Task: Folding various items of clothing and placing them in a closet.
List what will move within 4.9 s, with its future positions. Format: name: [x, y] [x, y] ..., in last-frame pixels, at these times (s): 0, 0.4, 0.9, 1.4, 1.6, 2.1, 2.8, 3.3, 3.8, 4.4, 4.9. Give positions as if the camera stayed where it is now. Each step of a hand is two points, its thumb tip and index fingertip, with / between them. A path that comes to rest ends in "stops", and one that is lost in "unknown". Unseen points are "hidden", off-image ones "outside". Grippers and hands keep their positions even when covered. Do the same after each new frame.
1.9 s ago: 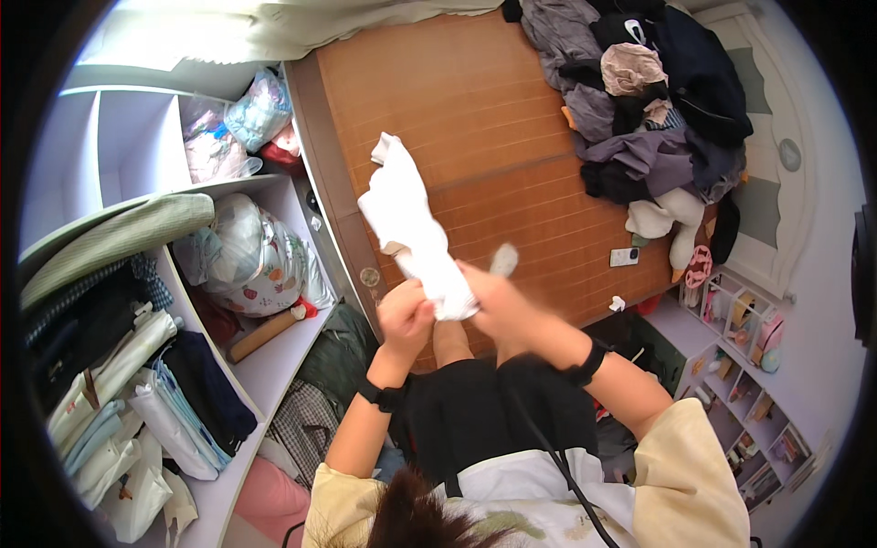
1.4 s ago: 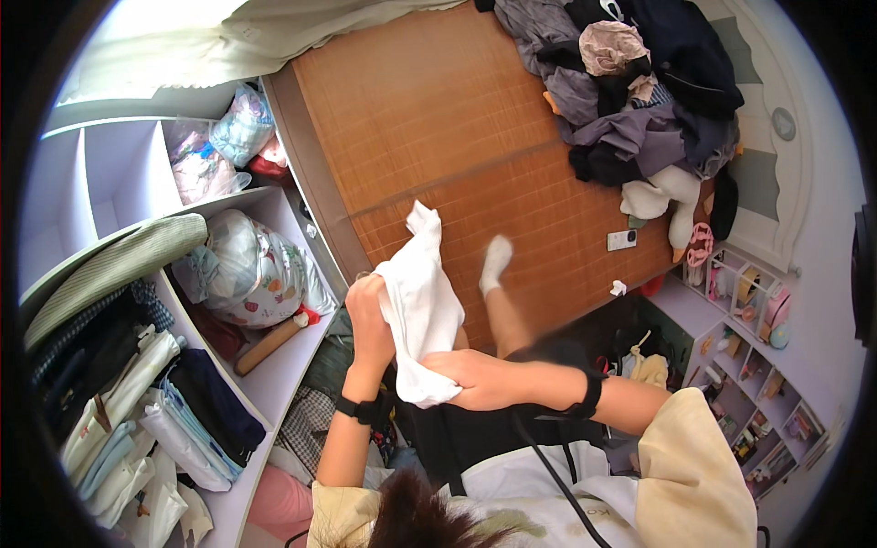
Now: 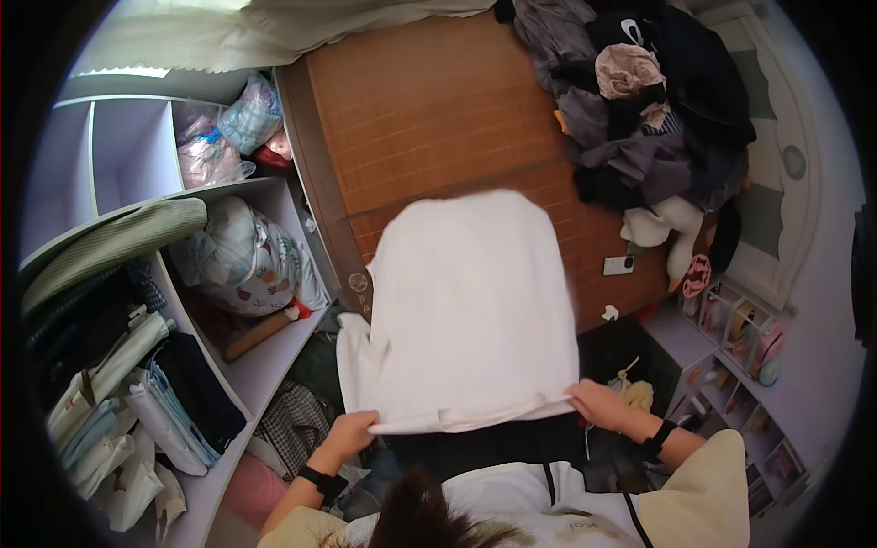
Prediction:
white long-sleeved shirt: [469, 308] [467, 306] [434, 146] [430, 137] [430, 137] [430, 137] [436, 144] [437, 152] stops
left hand: [372, 426]/[373, 424] [348, 360]/[351, 356] [354, 93]/[347, 90] [409, 158]/[399, 138] [403, 138]/[394, 118] [405, 194]/[399, 172] [377, 200]/[371, 191] [367, 196]/[364, 192] [364, 198]/[369, 191] [409, 199]/[409, 204] [392, 196]/[387, 185]
right hand: [571, 400]/[568, 394] [579, 318]/[585, 313] [492, 56]/[485, 43] [477, 137]/[477, 118] [473, 111]/[472, 93] [488, 149]/[483, 133] [532, 178]/[531, 165] [550, 161]/[550, 159] [539, 168]/[539, 169] [553, 163]/[553, 161] [510, 183]/[514, 185]

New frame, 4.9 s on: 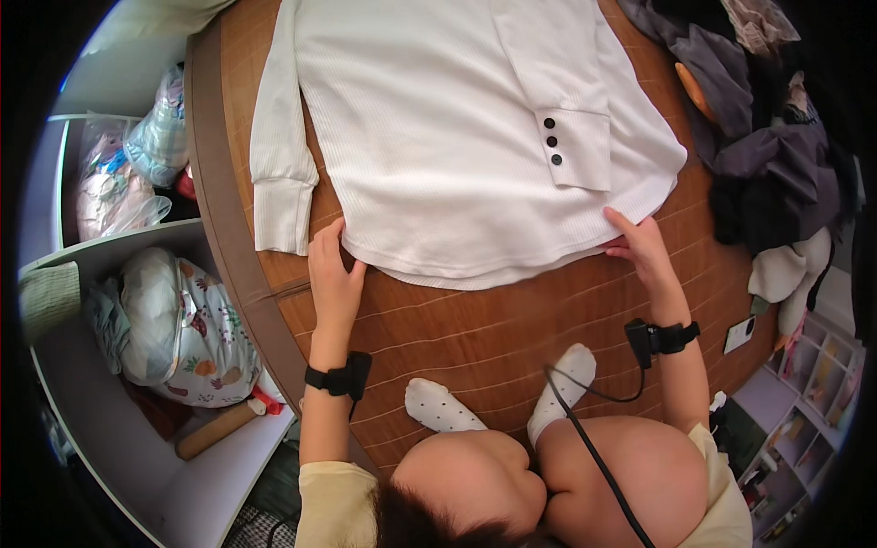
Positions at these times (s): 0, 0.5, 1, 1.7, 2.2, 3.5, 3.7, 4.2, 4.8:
white long-sleeved shirt: [459, 110] [461, 115] [462, 119] [465, 120] [472, 121] [487, 106] [488, 113] stops
left hand: [361, 246]/[345, 223] [317, 259]/[319, 252] [355, 265]/[358, 240] [340, 257]/[337, 252] [409, 275]/[404, 240] [473, 316]/[501, 286] [505, 325]/[536, 295] [528, 294]/[557, 267] [539, 292]/[567, 260]
right hand: [610, 207]/[608, 211] [569, 250]/[569, 259] [553, 252]/[546, 269] [529, 276]/[530, 293] [529, 279]/[532, 302] [673, 141]/[669, 143] [669, 151]/[672, 148] [688, 159]/[699, 139] [610, 220]/[626, 185]

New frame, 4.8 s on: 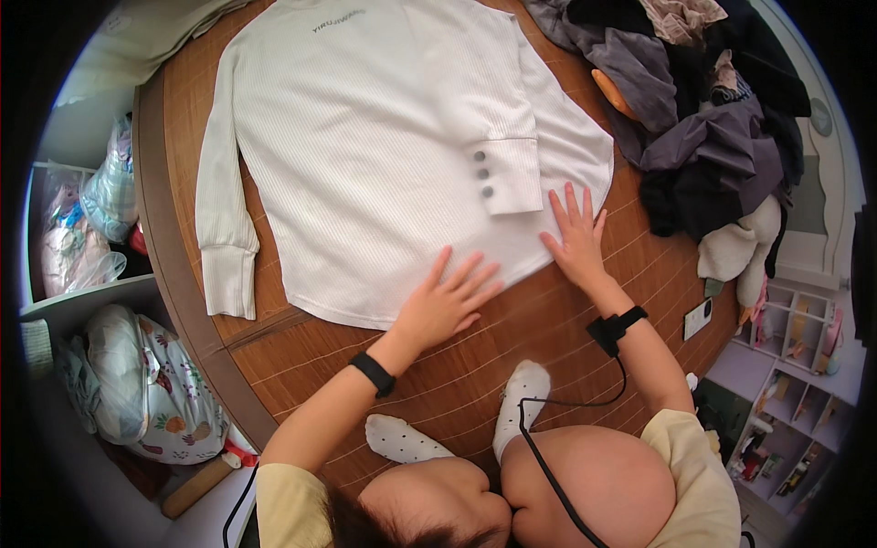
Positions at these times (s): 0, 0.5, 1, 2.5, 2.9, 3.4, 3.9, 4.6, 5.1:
white long-sleeved shirt: [397, 153] [398, 153] [399, 153] [385, 189] [397, 220] [382, 215] [392, 214] [393, 216] [380, 215]
left hand: [479, 316]/[501, 281] [459, 318]/[469, 302] [459, 319]/[461, 321] [289, 350]/[281, 352] [284, 390]/[281, 392] [231, 340]/[223, 343] [101, 282]/[93, 286] [149, 311]/[133, 300] [73, 265]/[82, 268]
right hand: [542, 234]/[554, 198] [592, 190]/[599, 198] [594, 207]/[597, 218] [613, 199]/[614, 197] [618, 257]/[622, 244] [529, 195]/[538, 200] [571, 181]/[572, 188] [554, 181]/[570, 143] [597, 90]/[598, 71]

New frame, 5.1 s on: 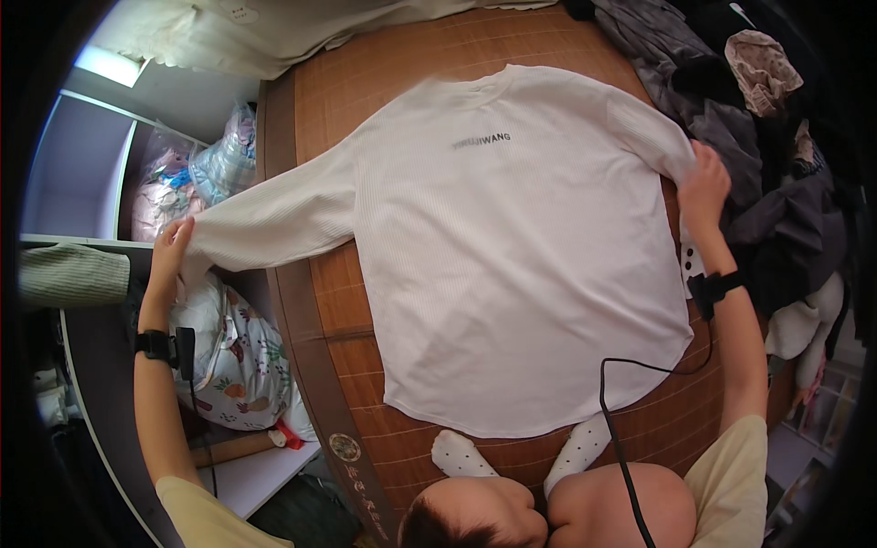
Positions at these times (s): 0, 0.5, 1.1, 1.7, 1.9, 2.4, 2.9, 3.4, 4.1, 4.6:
left hand: [188, 221]/[195, 226] [454, 273]/[453, 235] [355, 227]/[355, 211] [461, 360]/[460, 351] outside outside [346, 393]/[382, 360] [491, 476]/[504, 471] [261, 363]/[247, 348] [345, 169]/[357, 144]
right hand: [696, 163]/[698, 145] [583, 188]/[563, 187] [584, 249]/[587, 244] [583, 247]/[589, 236] [572, 238]/[581, 222] [568, 246]/[559, 245] [547, 227]/[540, 225] [549, 225]/[540, 226] [554, 215]/[542, 221] [553, 126]/[511, 125]

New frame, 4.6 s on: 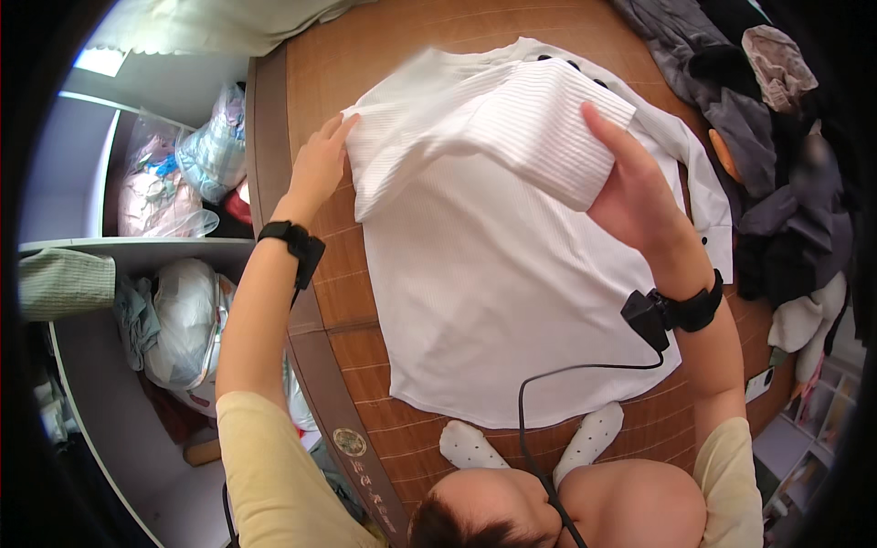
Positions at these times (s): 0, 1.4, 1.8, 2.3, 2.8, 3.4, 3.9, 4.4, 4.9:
white long-sleeved shirt: [514, 240] [510, 231] [510, 233] [505, 232] [513, 223] [510, 228] [503, 222] stops
left hand: [341, 147]/[354, 118] [389, 227]/[387, 195] [355, 222]/[360, 189] [417, 193]/[422, 156] [513, 190]/[514, 154] [486, 190]/[482, 156] [407, 137]/[402, 149] [414, 179]/[404, 179] [462, 147]/[450, 105]
right hand: [595, 104]/[543, 99] [592, 143]/[597, 122] [645, 173]/[650, 160] [693, 250]/[709, 223] [801, 135]/[784, 131] outside [628, 164]/[640, 145] [652, 167]/[650, 154] [603, 137]/[605, 102]

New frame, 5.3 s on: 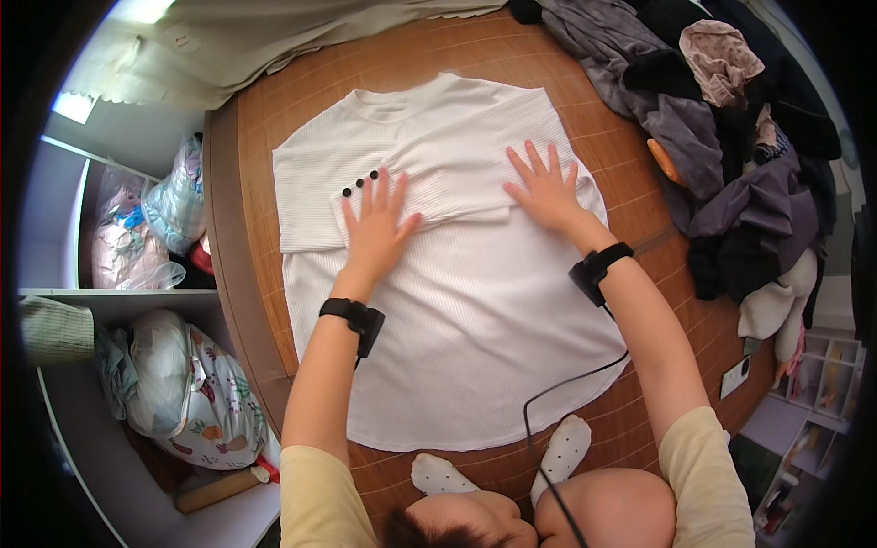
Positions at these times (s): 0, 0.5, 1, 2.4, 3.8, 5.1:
white long-sleeved shirt: [449, 260] [441, 260] [453, 267] [462, 276] [459, 271] [462, 263]
right hand: [508, 186]/[512, 151] [574, 164]/[578, 148] [604, 243]/[604, 254] [618, 364]/[619, 358] [630, 199]/[633, 200] [513, 190]/[518, 168]

